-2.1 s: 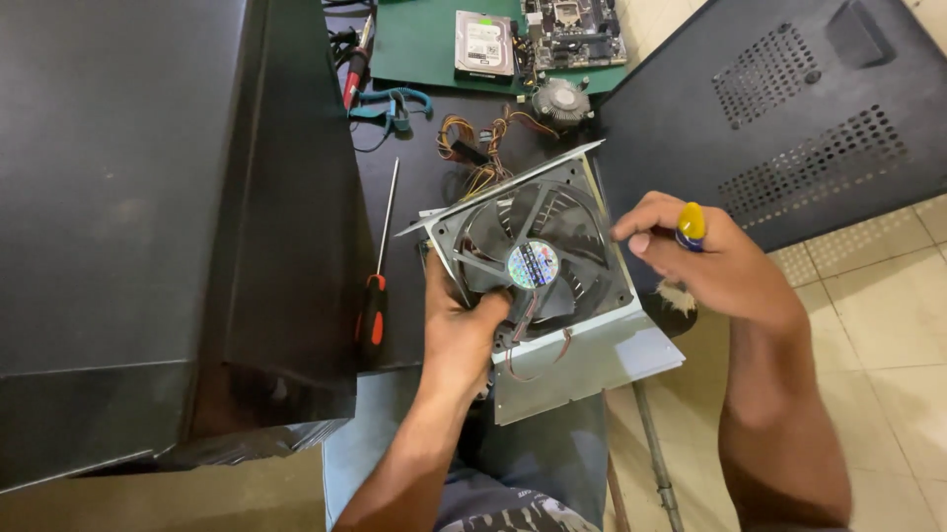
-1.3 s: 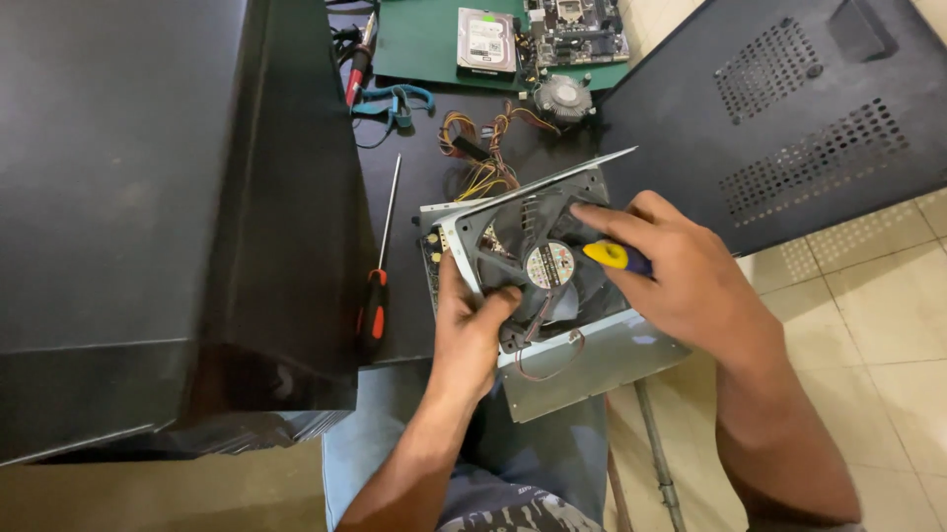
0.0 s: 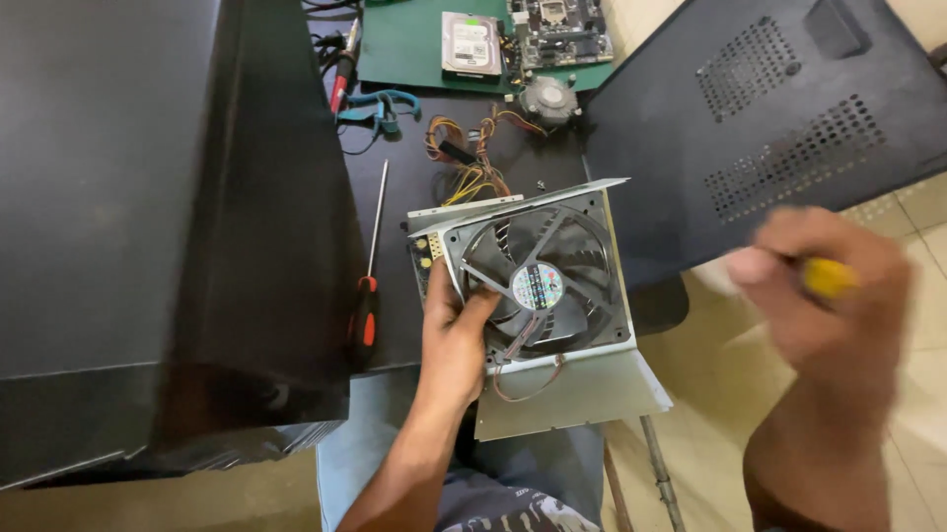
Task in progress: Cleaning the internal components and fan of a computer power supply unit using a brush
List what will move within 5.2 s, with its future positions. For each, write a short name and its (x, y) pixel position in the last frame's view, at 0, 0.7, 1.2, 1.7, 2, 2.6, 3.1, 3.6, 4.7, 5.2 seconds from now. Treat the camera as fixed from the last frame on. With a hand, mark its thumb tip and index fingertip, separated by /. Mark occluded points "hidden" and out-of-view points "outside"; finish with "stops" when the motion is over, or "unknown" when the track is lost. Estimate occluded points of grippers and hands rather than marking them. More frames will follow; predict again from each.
metal power supply cover with black fan: (537, 288) (543, 285) (538, 279) (528, 279) (516, 271) (510, 262) (498, 243) (512, 251) stops
paintbrush with blue and yellow handle: (811, 276) (647, 272) (625, 227) (744, 263) (628, 283) (591, 280) (579, 264) (585, 243) (600, 211) (613, 220)
left hand: (494, 287)/(482, 246) (504, 298)/(483, 246) (492, 306)/(476, 241) (483, 301)/(465, 248) (467, 298)/(454, 251) (471, 284)/(453, 244) (461, 267)/(444, 228) (471, 272)/(456, 226) (475, 265)/(452, 225) (471, 265)/(441, 220)
right hand: (726, 252)/(766, 270) (602, 277)/(605, 197) (580, 240)/(606, 198) (788, 259)/(728, 246) (589, 279)/(584, 257) (556, 273)/(544, 262) (548, 262)/(537, 240) (549, 240)/(546, 223) (558, 223)/(548, 207) (563, 217)/(553, 203)

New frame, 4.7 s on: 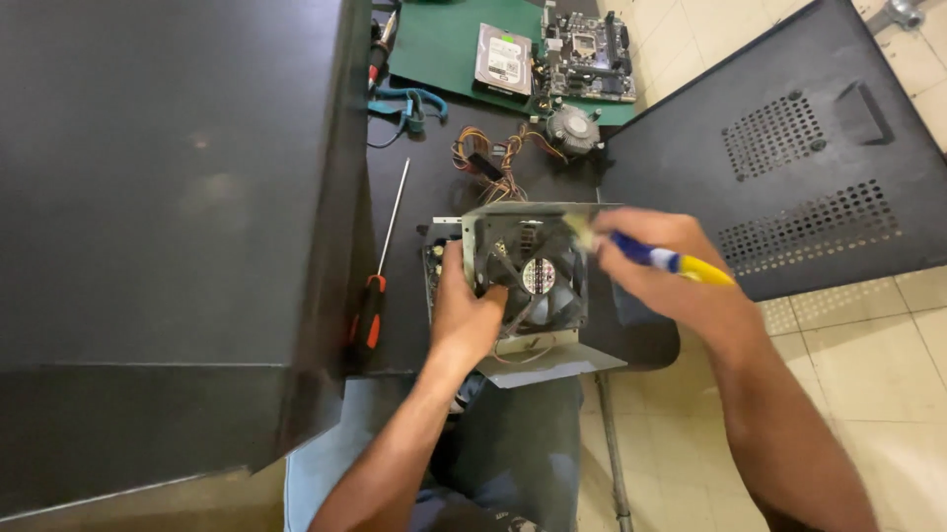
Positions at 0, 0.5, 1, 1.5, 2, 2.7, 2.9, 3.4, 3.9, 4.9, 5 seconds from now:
paintbrush with blue and yellow handle: (641, 251) (654, 263) (628, 250) (615, 245) (690, 269) (584, 295) (556, 302) (537, 304) (551, 303) (623, 287) (602, 299)
right hand: (596, 257)/(588, 239) (603, 252)/(597, 236) (591, 258)/(584, 250) (587, 249)/(579, 249) (622, 239)/(615, 229) (531, 255)/(520, 232) (500, 273)/(487, 250) (492, 278)/(487, 266) (504, 270)/(490, 243) (549, 268)/(538, 257) (552, 275)/(532, 256)

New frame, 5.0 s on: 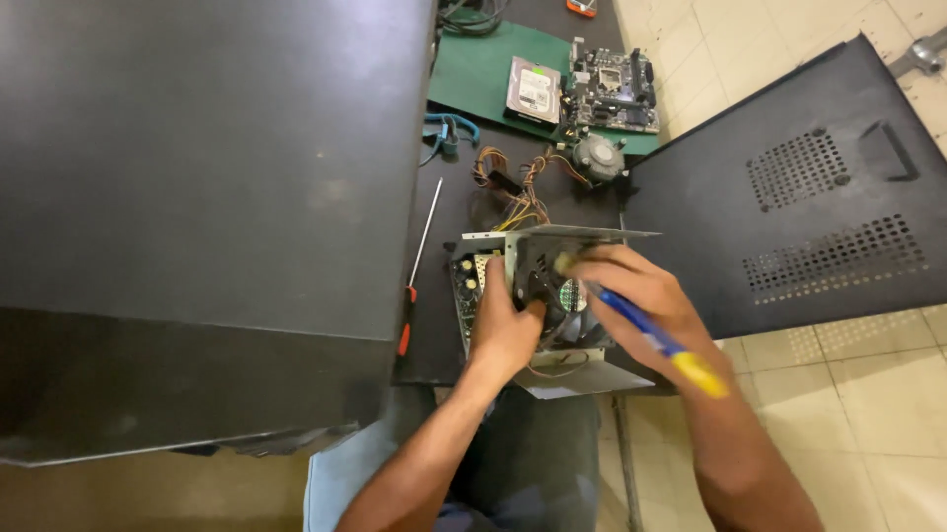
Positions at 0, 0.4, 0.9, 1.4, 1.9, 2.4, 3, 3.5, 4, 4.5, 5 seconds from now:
metal power supply cover with black fan: (570, 299) (560, 299) (568, 294) (540, 288) (534, 292) (550, 284) (562, 289) (535, 278) (550, 295) (539, 303) (554, 299)
paintbrush with blue and yellow handle: (633, 318) (592, 308) (689, 299) (855, 340) (887, 426) (792, 393) (771, 387) (900, 383) (807, 374) (853, 380) (811, 383)
left hand: (539, 301)/(525, 265) (539, 299)/(524, 262) (534, 297)/(521, 260) (508, 302)/(507, 261) (509, 300)/(511, 275) (513, 291)/(500, 257) (526, 303)/(512, 268) (503, 302)/(492, 259) (517, 310)/(506, 252) (515, 316)/(515, 277) (517, 313)/(499, 254)
right hand: (585, 292)/(567, 273) (556, 289)/(538, 263) (597, 286)/(587, 269) (775, 305)/(748, 301) (776, 374)/(764, 365) (690, 358)/(685, 360) (707, 373)/(678, 358) (869, 352)/(843, 329) (720, 361)/(712, 364) (742, 359)/(708, 363) (722, 364)/(713, 371)

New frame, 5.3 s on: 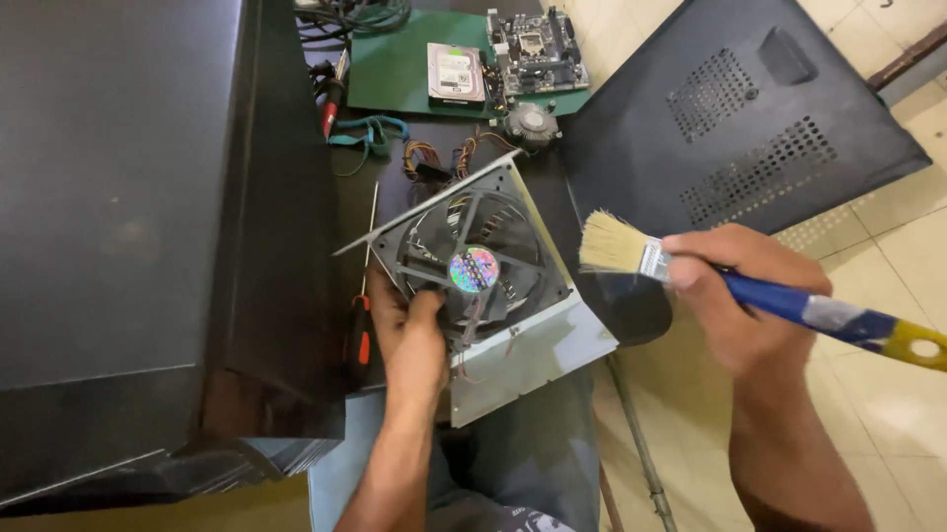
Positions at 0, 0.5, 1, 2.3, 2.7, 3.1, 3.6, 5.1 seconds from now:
metal power supply cover with black fan: (475, 272) (485, 274) (485, 270) (494, 277) (486, 277) (487, 277) (497, 278) (514, 263)
paintbrush with blue and yellow handle: (762, 294) (626, 336) (640, 326) (637, 348) (637, 330) (625, 357) (641, 345) (642, 387)
left hand: (433, 299)/(401, 239) (445, 310)/(396, 252) (445, 305)/(407, 258) (450, 310)/(422, 266) (451, 312)/(420, 268) (450, 305)/(424, 263) (453, 306)/(431, 263) (490, 281)/(449, 246)
right hand: (663, 266)/(661, 254) (567, 306)/(562, 261) (569, 289)/(557, 255) (564, 306)/(551, 287) (563, 301)/(551, 282) (550, 311)/(533, 298) (559, 313)/(539, 296) (534, 359)/(524, 341)

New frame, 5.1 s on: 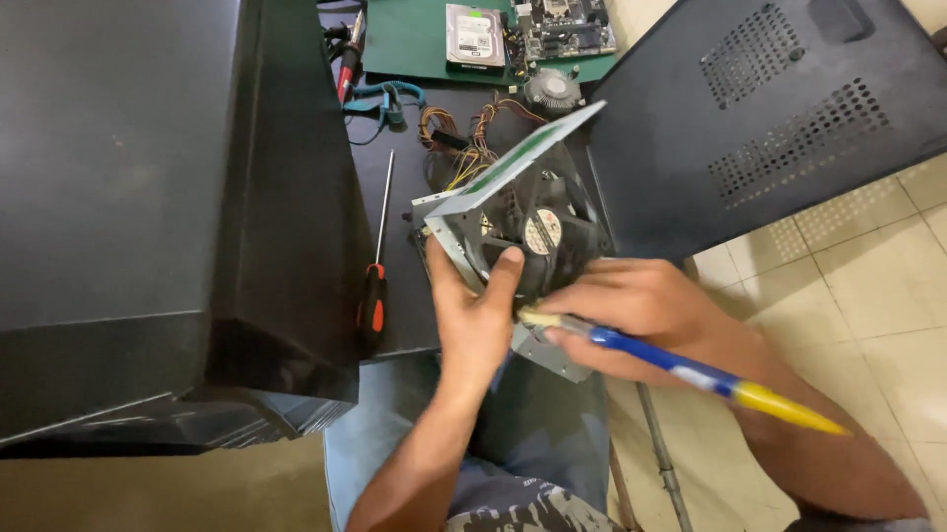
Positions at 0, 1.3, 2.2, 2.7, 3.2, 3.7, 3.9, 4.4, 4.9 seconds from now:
metal power supply cover with black fan: (536, 233) (545, 217) (540, 214) (527, 207) (521, 215) (513, 216) (509, 205) (537, 228) (516, 194)
paintbrush with blue and yellow handle: (666, 362) (684, 333) (747, 292) (665, 345) (616, 327) (682, 285) (769, 240) (693, 301) (639, 311)
left hand: (511, 252)/(469, 215) (511, 228)/(476, 210) (502, 236)/(463, 184) (505, 234)/(454, 180) (497, 236)/(448, 191) (489, 239)/(441, 193) (462, 229)/(438, 186) (519, 307)/(494, 212) (528, 328)/(470, 224)
right hand: (554, 331)/(544, 313) (542, 304)/(521, 291) (607, 286)/(610, 248) (573, 361)/(557, 338) (549, 326)/(544, 312) (600, 341)/(607, 331) (707, 236)/(706, 212) (629, 303)/(630, 251) (644, 299)/(639, 252)

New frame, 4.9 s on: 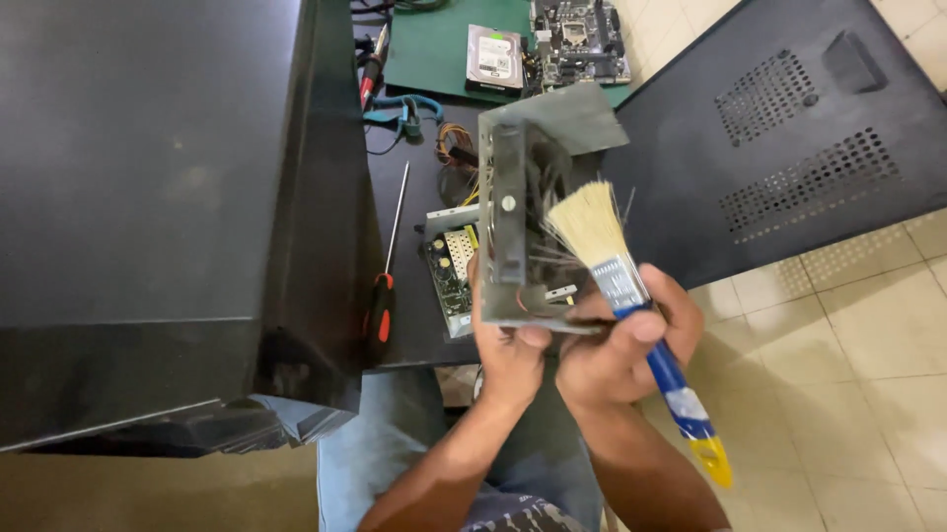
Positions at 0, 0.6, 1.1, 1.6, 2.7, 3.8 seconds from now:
metal power supply cover with black fan: (533, 211) (551, 199) (598, 248) (598, 248) (594, 265) (602, 243)
paintbrush with blue and yellow handle: (648, 332) (670, 309) (747, 260) (735, 253) (760, 256) (678, 322)
left hand: (538, 344)/(483, 237) (585, 331)/(469, 235) (616, 342)/(537, 251) (616, 333)/(541, 241) (603, 348)/(530, 232) (613, 347)/(551, 237)
right hand: (655, 321)/(649, 275) (652, 295)/(625, 264) (595, 252)/(574, 253) (594, 243)/(592, 273) (582, 250)/(586, 226) (542, 301)/(593, 299)

